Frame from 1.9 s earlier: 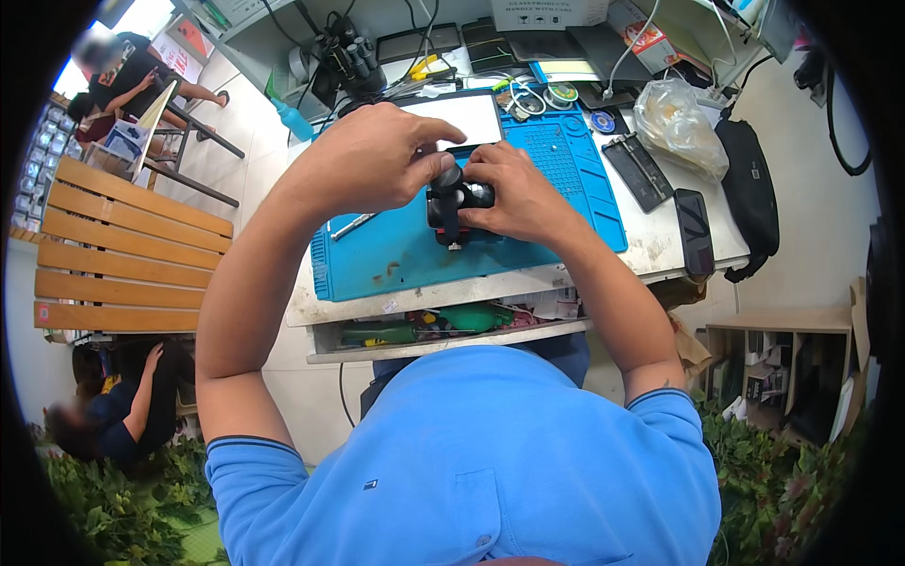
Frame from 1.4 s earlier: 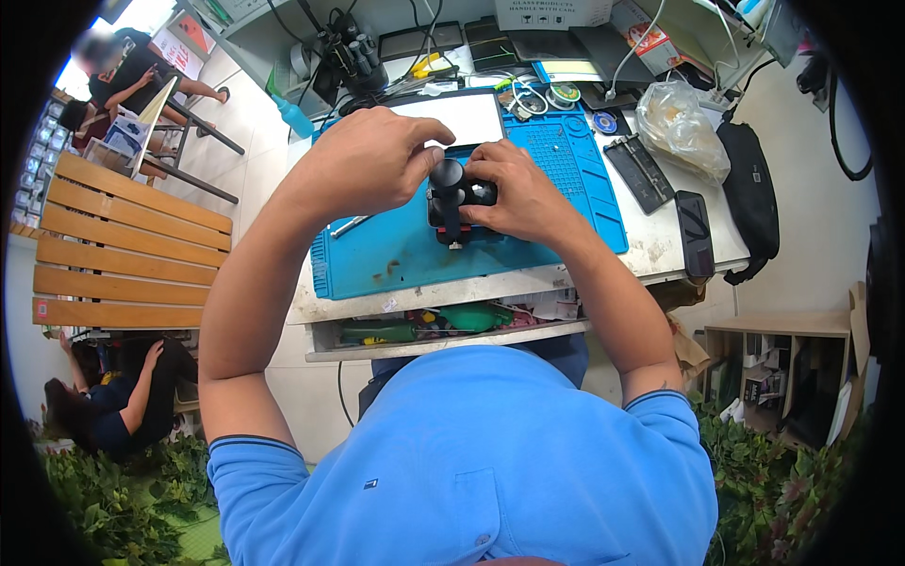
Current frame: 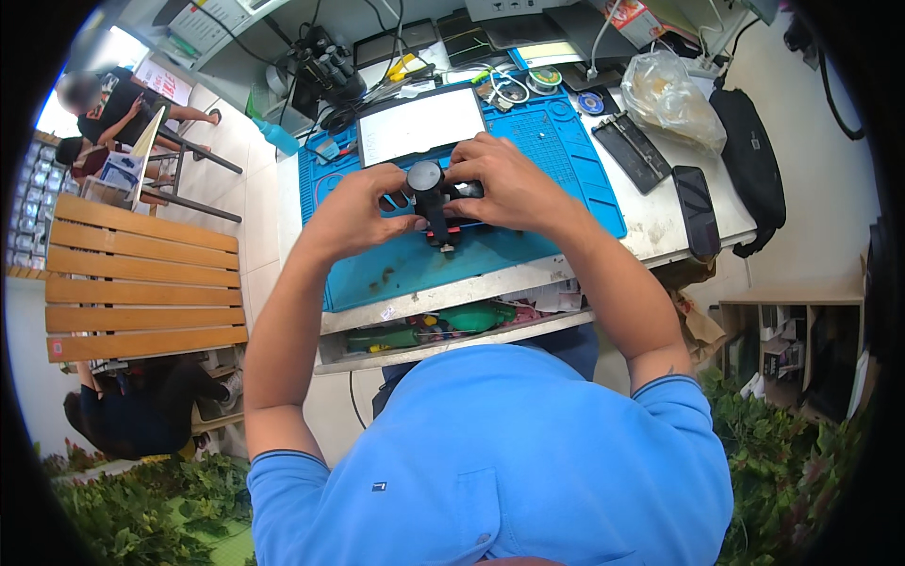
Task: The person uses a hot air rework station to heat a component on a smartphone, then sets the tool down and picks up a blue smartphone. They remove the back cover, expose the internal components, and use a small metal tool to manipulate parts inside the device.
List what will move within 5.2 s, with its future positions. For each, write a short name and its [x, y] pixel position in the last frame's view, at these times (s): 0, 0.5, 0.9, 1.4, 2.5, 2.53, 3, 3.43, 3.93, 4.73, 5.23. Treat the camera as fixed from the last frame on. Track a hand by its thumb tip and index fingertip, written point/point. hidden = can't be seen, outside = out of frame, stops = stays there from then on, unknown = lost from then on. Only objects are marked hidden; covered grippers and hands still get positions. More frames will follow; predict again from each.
left hand: [420, 225]/[423, 192] [429, 222]/[430, 200] [426, 217]/[426, 192] [433, 226]/[427, 195] [443, 193]/[444, 158] [437, 185]/[434, 156] [418, 150]/[380, 175] [420, 138]/[387, 169] [422, 136]/[393, 157] [413, 137]/[397, 155] [422, 198]/[436, 169]

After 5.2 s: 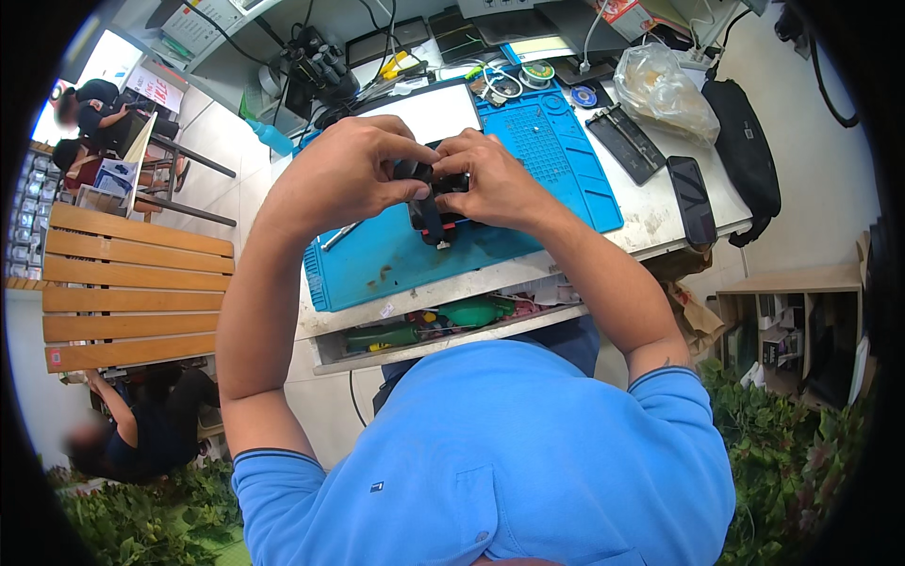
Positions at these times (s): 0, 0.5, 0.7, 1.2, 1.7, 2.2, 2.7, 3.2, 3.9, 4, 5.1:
left hand: [416, 193]/[430, 163] [402, 191]/[432, 163] [407, 193]/[424, 156] [387, 198]/[402, 161] [402, 183]/[414, 153] [407, 179]/[410, 148] [433, 186]/[414, 157] [436, 184]/[414, 158] [433, 181]/[412, 157] [438, 186]/[435, 156] [419, 188]/[412, 160]

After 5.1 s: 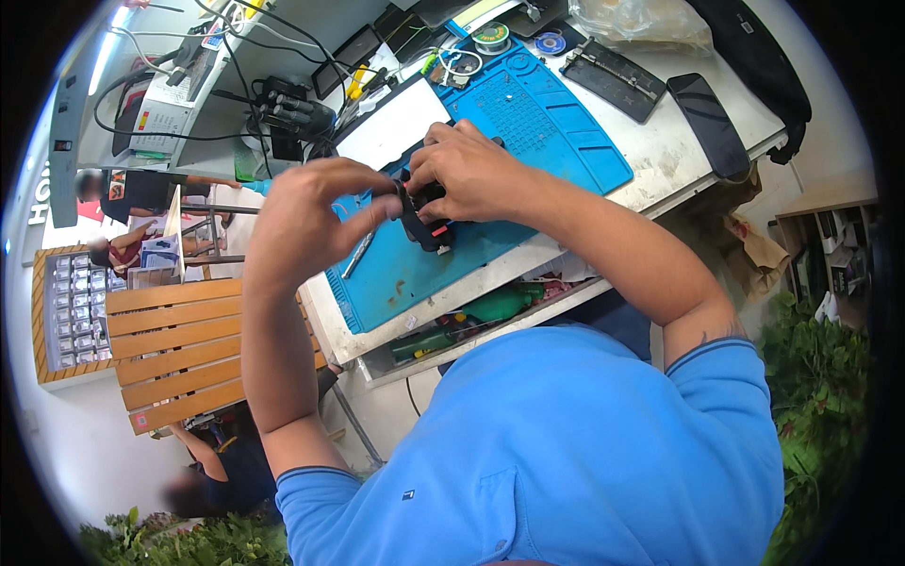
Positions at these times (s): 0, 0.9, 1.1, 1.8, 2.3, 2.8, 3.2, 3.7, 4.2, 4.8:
black screen-separator clamp with round knob: [410, 208] [410, 209] [411, 208] [410, 211] [412, 212] [413, 210] [402, 214] [391, 214] [384, 220] [394, 214]
left hand: [390, 210]/[378, 184] [400, 209]/[388, 179] [400, 209]/[389, 180] [398, 204]/[371, 163] [401, 207]/[382, 181] [405, 206]/[378, 180] [391, 211]/[372, 188] [383, 226]/[369, 191] [361, 184]/[339, 216] [367, 193]/[350, 192]

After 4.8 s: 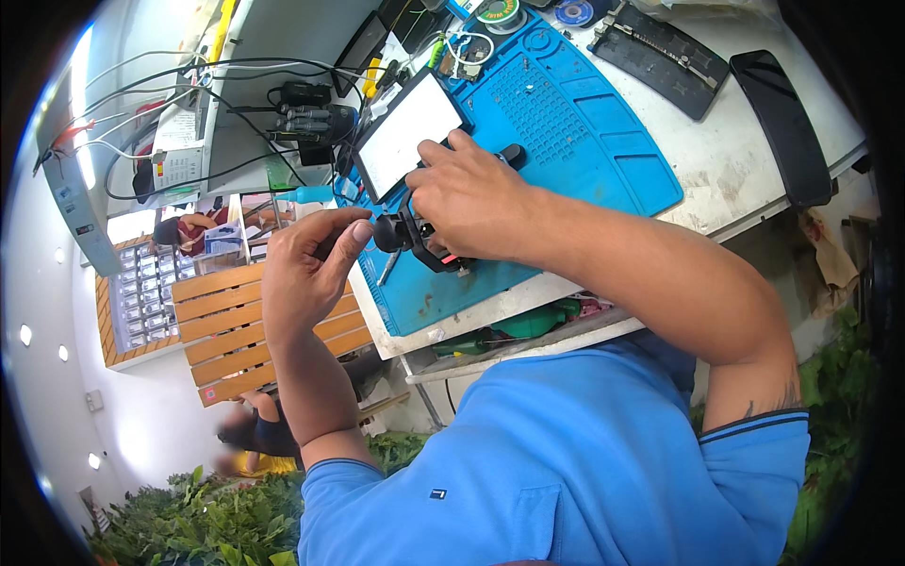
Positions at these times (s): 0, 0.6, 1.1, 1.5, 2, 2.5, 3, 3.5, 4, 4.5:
left hand: [371, 224]/[361, 216] [378, 230]/[362, 216] [377, 230]/[362, 214] [383, 247]/[378, 208] [377, 260]/[386, 230] [381, 250]/[379, 218] [404, 253]/[385, 207] [401, 246]/[381, 206] [407, 245]/[390, 206] [412, 250]/[401, 215]
right hand: [439, 239]/[441, 209] [439, 239]/[435, 209] [433, 232]/[425, 213] [438, 229]/[431, 212] [438, 229]/[432, 210] [438, 228]/[430, 213] [438, 227]/[432, 212] [487, 232]/[470, 192] [484, 234]/[465, 190] [483, 224]/[469, 197]

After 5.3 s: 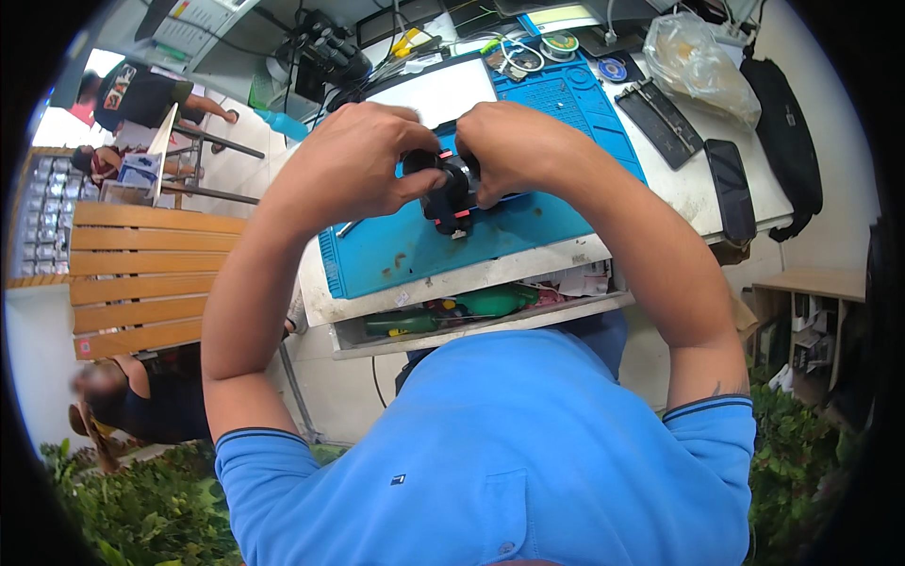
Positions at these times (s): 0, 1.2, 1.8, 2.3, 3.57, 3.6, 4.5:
left hand: [434, 180]/[429, 156] [432, 174]/[429, 142] [446, 165]/[419, 139] [433, 176]/[426, 143] [438, 169]/[421, 139] [438, 167]/[423, 138] [444, 163]/[424, 132]
right hand: [495, 199]/[480, 164] [500, 193]/[494, 165] [500, 198]/[496, 169] [504, 198]/[494, 170] [502, 202]/[496, 172] [505, 201]/[497, 170] [519, 194]/[513, 163]

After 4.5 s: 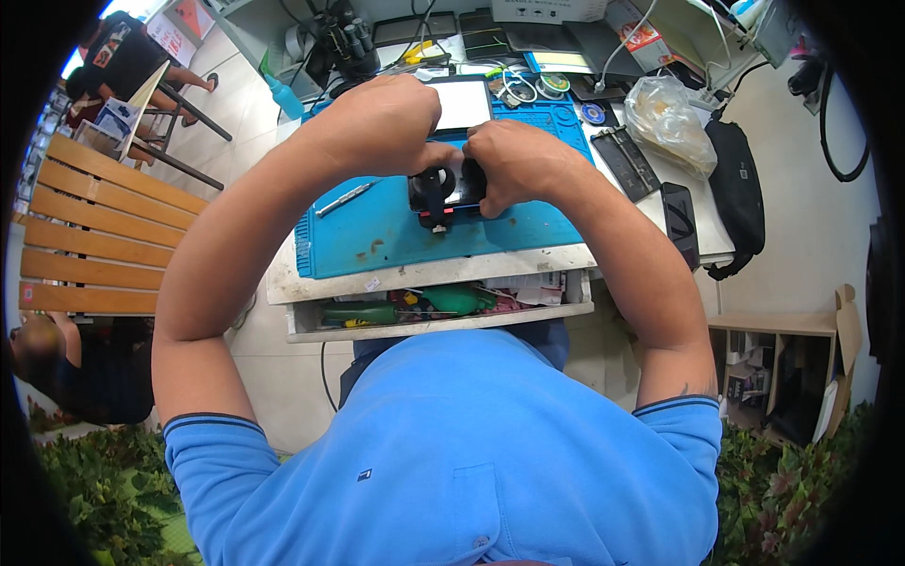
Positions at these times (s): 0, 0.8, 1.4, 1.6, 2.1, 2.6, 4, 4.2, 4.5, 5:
light blue squeeze bottle: [286, 99] [286, 99] [286, 99] [286, 99] [286, 99] [286, 99] [347, 105] [400, 115] [433, 113] [439, 116]
left hand: [439, 162]/[424, 132] [425, 168]/[423, 139] [434, 173]/[421, 149] [428, 173]/[424, 143] [399, 224]/[393, 180] [421, 221]/[417, 169] [347, 125]/[348, 84] [389, 128]/[409, 98] [418, 122]/[444, 96] [416, 124]/[449, 101]
right hand: [494, 205]/[492, 177] [496, 207]/[491, 179] [492, 205]/[492, 177] [495, 208]/[485, 169] [494, 215]/[479, 159] [503, 219]/[484, 156] [498, 220]/[493, 161] [495, 218]/[494, 147] [491, 218]/[500, 112] [490, 218]/[498, 114]

